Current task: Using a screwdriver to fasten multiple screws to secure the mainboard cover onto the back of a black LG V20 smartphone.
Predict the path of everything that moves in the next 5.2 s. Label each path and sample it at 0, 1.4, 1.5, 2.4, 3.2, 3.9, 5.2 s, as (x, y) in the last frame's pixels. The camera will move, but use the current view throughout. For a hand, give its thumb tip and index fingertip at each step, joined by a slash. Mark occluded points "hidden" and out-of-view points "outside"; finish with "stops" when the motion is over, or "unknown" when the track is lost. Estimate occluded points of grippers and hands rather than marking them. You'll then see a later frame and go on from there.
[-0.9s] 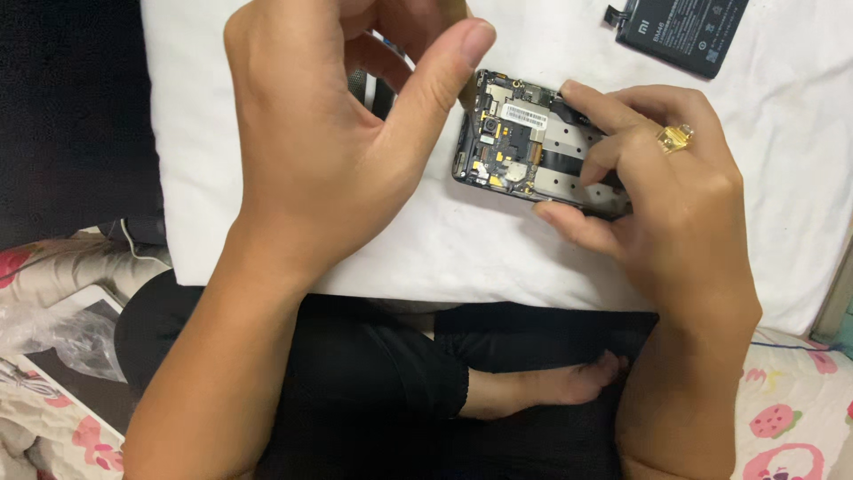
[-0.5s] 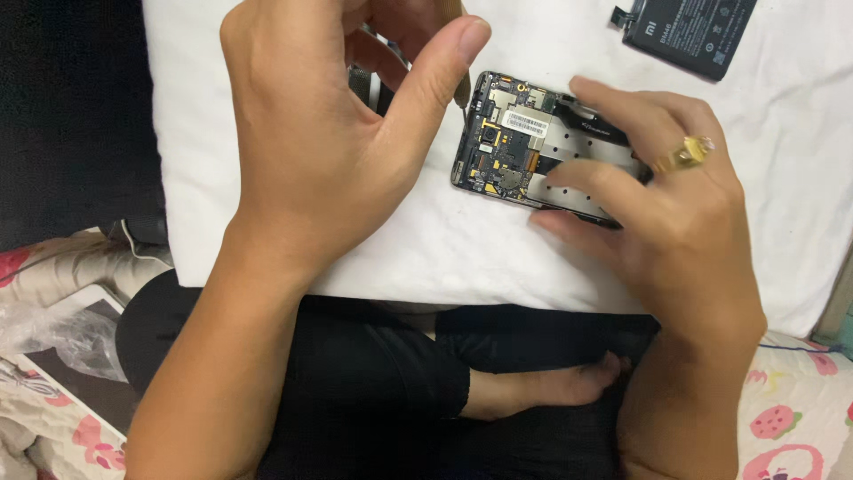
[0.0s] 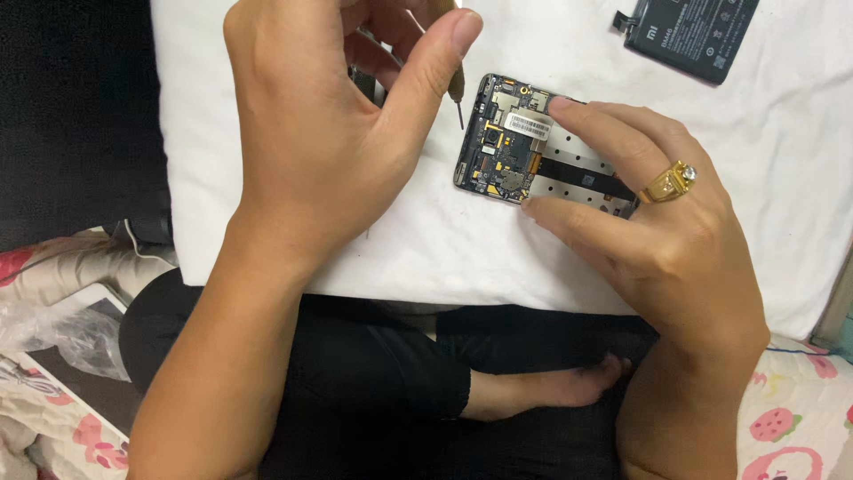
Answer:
gold precision screwdriver: (454, 77) (515, 61) (517, 61) (534, 69) (500, 54) hidden (542, 105)
left hand: (467, 7)/(415, 8) (537, 80)/outside (540, 79)/outside (561, 107)/outside (508, 70)/outside (549, 95)/(564, 7) (529, 101)/(603, 75)
right hand: (538, 182)/(539, 202) (526, 161)/(550, 161) (531, 163)/(554, 170) (516, 166)/(559, 166) (495, 189)/(566, 108) (494, 192)/(565, 109) (494, 188)/(558, 112)

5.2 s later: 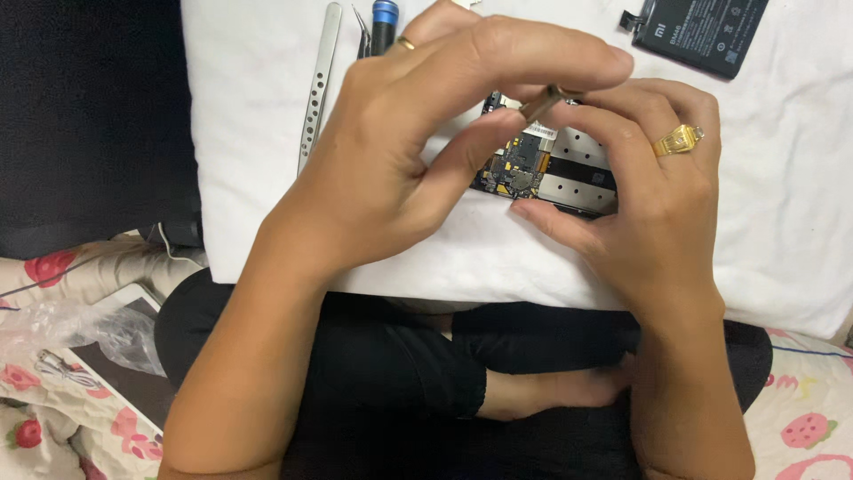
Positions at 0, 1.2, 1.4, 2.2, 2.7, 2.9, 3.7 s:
gold precision screwdriver: (540, 104) (537, 99) (533, 100) (534, 110) (523, 114) (506, 52) (364, 32)
left hand: (527, 101)/(598, 74) (530, 102)/(600, 62) (553, 118)/(590, 49) (531, 121)/(592, 57) (531, 109)/(587, 57) (506, 93)/outside (373, 43)/outside
right hand: (503, 187)/(564, 111) (504, 189)/(561, 110) (503, 190)/(567, 113) (505, 192)/(567, 114) (504, 190)/(565, 115) (520, 203)/(544, 142) (530, 193)/(551, 161)

